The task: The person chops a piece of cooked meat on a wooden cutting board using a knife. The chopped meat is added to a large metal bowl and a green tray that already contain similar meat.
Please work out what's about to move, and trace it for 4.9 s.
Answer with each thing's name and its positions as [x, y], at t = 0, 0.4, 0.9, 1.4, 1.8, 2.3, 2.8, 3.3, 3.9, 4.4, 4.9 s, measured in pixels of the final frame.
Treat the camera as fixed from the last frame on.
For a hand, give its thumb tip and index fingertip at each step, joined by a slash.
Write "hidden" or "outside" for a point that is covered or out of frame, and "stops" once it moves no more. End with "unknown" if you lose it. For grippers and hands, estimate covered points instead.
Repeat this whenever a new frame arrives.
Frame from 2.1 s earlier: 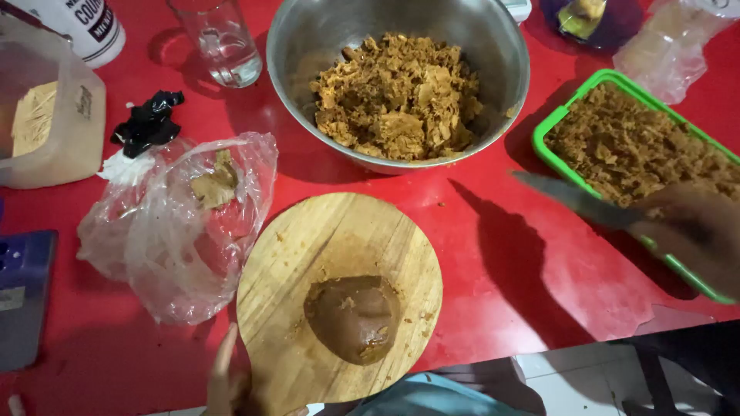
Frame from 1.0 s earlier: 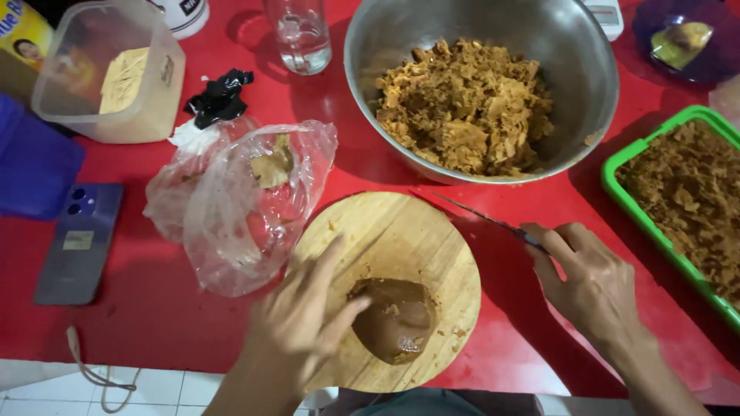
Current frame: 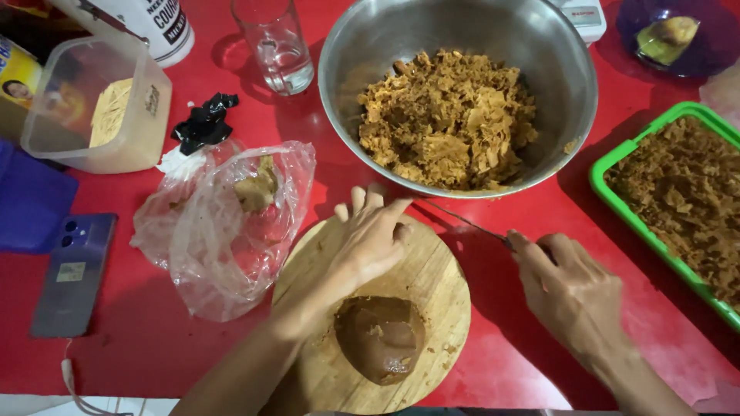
black-handled kitchen knife: [491, 236] [556, 270] [532, 279] [572, 303] [564, 271] [499, 263] [494, 255] [477, 237] [557, 192] [610, 272] [561, 159]
round wooden cutting board: [371, 310] [371, 310] [371, 310] [371, 310] [371, 310] [371, 310] [371, 310] [371, 310] [370, 303] [373, 297] [390, 284]
brown block of meat: [379, 337] [379, 337] [379, 337] [379, 337] [379, 337] [379, 337] [379, 337] [379, 337] [380, 332] [385, 324] [401, 310]
left hand: [400, 228]/[411, 198] [428, 247]/[433, 217] [440, 239]/[453, 227] [460, 263]/[467, 260] [445, 130]/[446, 122] [389, 221]/[388, 206] [387, 242]/[398, 198] [344, 289]/[337, 244] [301, 409]/[257, 384] [301, 388]/[260, 373] [328, 364]/[301, 352]
right hand: [518, 255]/[512, 240] [589, 293]/[583, 274] [558, 300]/[551, 278] [604, 334]/[594, 299] [601, 305]/[605, 281] [530, 283]/[518, 266] [528, 274]/[514, 254] [510, 246]/[491, 244] [594, 222]/[584, 208] [630, 316]/[619, 292] [578, 170]/[588, 185]

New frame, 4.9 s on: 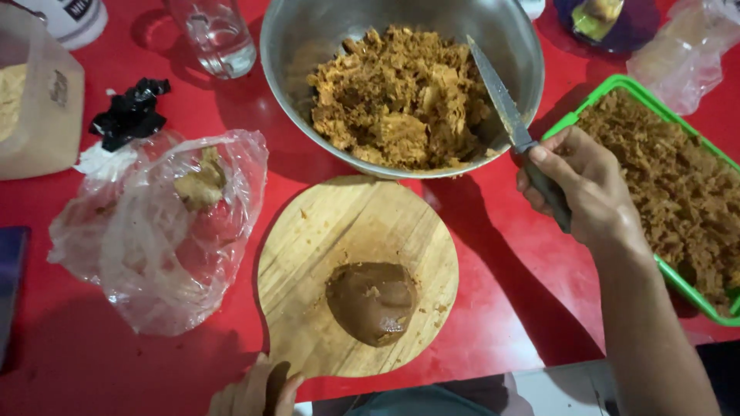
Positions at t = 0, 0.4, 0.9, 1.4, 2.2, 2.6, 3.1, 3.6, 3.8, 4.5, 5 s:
black-handled kitchen knife: [519, 136] [554, 201] [633, 187] [584, 161] [558, 116] [559, 166] [469, 280] [434, 306] [430, 304] [425, 291] [416, 276]
left hand: [299, 368]/[269, 359] [296, 370]/[256, 359] [288, 377]/[255, 356] [282, 381]/[254, 358] [282, 377]/[251, 356] [286, 366]/[261, 345] [381, 359]/[336, 307] [408, 345]/[379, 280] [403, 338]/[378, 278] [418, 352]/[370, 260] [403, 315]/[367, 232]
right hand: [535, 147]/[545, 161] [571, 221]/[582, 235] [669, 218]/[684, 203] [608, 157]/[615, 164] [599, 133]/[593, 110] [599, 202]/[587, 189] [516, 309]/[504, 294] [466, 312]/[463, 305] [460, 312]/[459, 302] [464, 303]/[454, 293] [470, 296]/[437, 276]

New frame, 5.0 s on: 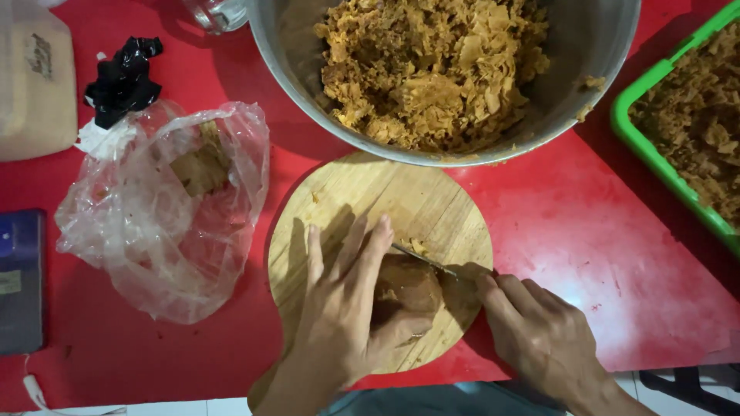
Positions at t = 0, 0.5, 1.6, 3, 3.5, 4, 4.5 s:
black-handled kitchen knife: [445, 270] [444, 280] [445, 290] [436, 275] [429, 273] [443, 285] [434, 289]
left hand: [429, 322]/[387, 227] [420, 341]/[377, 236] [407, 369]/[367, 246] [428, 338]/[371, 248] [422, 334]/[366, 240] [421, 346]/[372, 244] [405, 385]/[348, 269]
right hand: [510, 297]/[470, 272] [513, 306]/[479, 287] [507, 306]/[471, 293] [490, 296]/[443, 268] [469, 294]/[440, 266] [502, 312]/[454, 282] [475, 310]/[465, 293]

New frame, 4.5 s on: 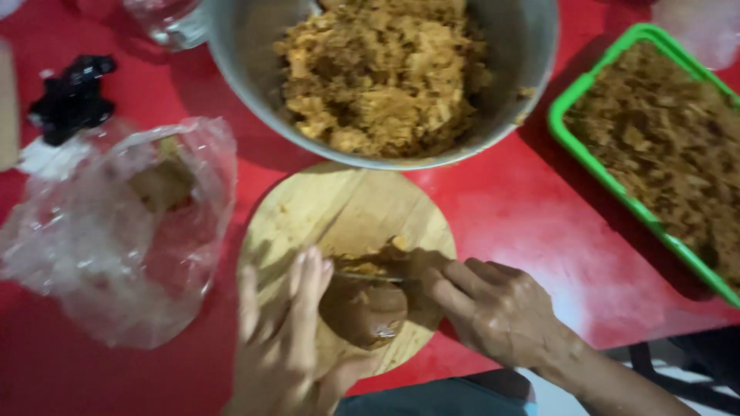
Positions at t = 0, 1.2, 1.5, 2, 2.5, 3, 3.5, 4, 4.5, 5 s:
black-handled kitchen knife: [398, 280] [377, 261] [379, 280] [368, 258] [404, 262] [458, 271] [487, 264] [533, 265] [544, 275] [506, 290]
round wooden cutting board: [348, 269] [348, 269] [348, 269] [348, 269] [348, 269] [348, 269] [390, 285] [432, 293] [440, 292] [432, 292]
brown block of meat: [364, 307] [364, 307] [364, 307] [364, 307] [364, 307] [364, 307] [402, 325] [439, 330] [447, 333] [431, 332]
left hand: [373, 368]/[313, 263] [375, 325]/[303, 237] [370, 379]/[299, 286] [361, 328]/[287, 254] [339, 331]/[260, 271] [329, 319]/[239, 276] [377, 337]/[291, 273] [409, 295]/[352, 227] [380, 301]/[344, 245] [396, 347]/[314, 278]
right hand: [437, 296]/[426, 280] [409, 274]/[386, 253] [422, 281]/[423, 279] [401, 262]/[397, 257] [450, 284]/[430, 255] [491, 301]/[492, 285] [520, 299]/[515, 276] [561, 305]/[566, 274] [563, 312]/[561, 276] [526, 320]/[539, 304]

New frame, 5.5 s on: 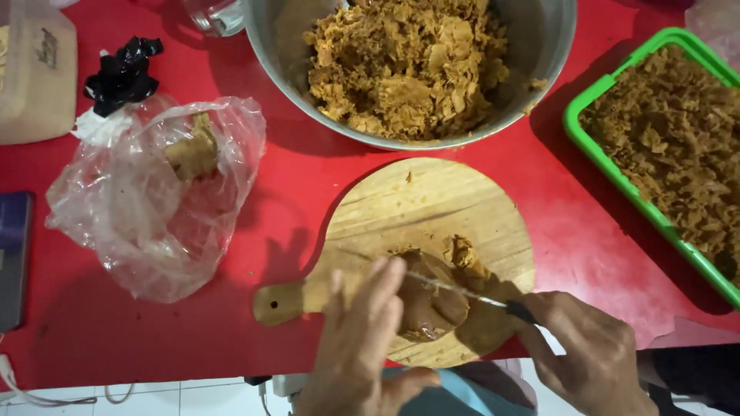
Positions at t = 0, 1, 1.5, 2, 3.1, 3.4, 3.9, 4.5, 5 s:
black-handled kitchen knife: [480, 298] [455, 258] [473, 290] [471, 269] [479, 297] [465, 273] [464, 288] [468, 285] [459, 269]
left hand: [436, 383]/[392, 298] [432, 318]/[396, 219] [444, 368]/[417, 255] [438, 341]/[414, 234] [450, 371]/[425, 263] [440, 317]/[408, 224] [437, 377]/[403, 264] [433, 389]/[406, 265] [429, 329]/[388, 229]
right hand: [517, 318]/[514, 295] [472, 268]/[481, 261] [495, 301]/[506, 291] [493, 285]/[497, 267] [500, 309]/[507, 292] [488, 274]/[492, 278] [514, 288]/[498, 282] [488, 343]/[502, 292] [478, 351]/[471, 276]

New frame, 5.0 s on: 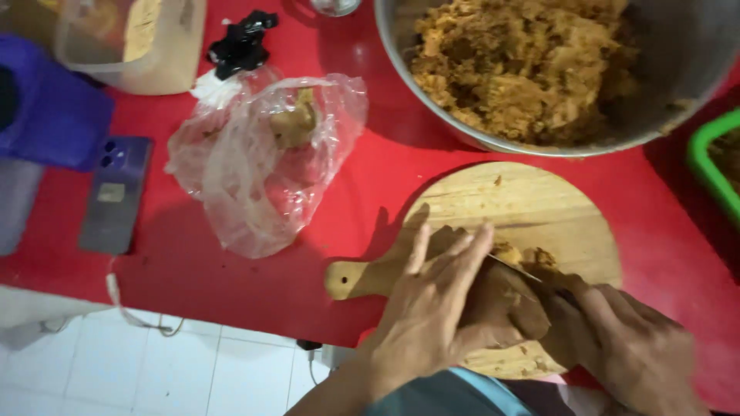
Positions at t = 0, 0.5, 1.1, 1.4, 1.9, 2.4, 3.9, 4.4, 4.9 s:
black-handled kitchen knife: [541, 282] [562, 322] [561, 296] [561, 325] [556, 321] [554, 318] hidden hidden [567, 277]
blue smartphone: [113, 194] [113, 194] [113, 194] [113, 194] [113, 194] [113, 194] [113, 194] [120, 192] [131, 186]
left hand: [519, 336]/[489, 227] [546, 415]/[527, 283] [536, 349]/[514, 243] [496, 347]/[506, 297] [515, 374]/[503, 305] [491, 344]/[502, 300] [63, 172]/[27, 163] [131, 161]/[46, 152] [126, 164]/[41, 153]
right hand: [550, 370]/[554, 292] [598, 344]/[605, 338] [576, 311]/[592, 316] [609, 332]/[605, 326] [608, 330]/[604, 326] [588, 329]/[603, 325] unknown

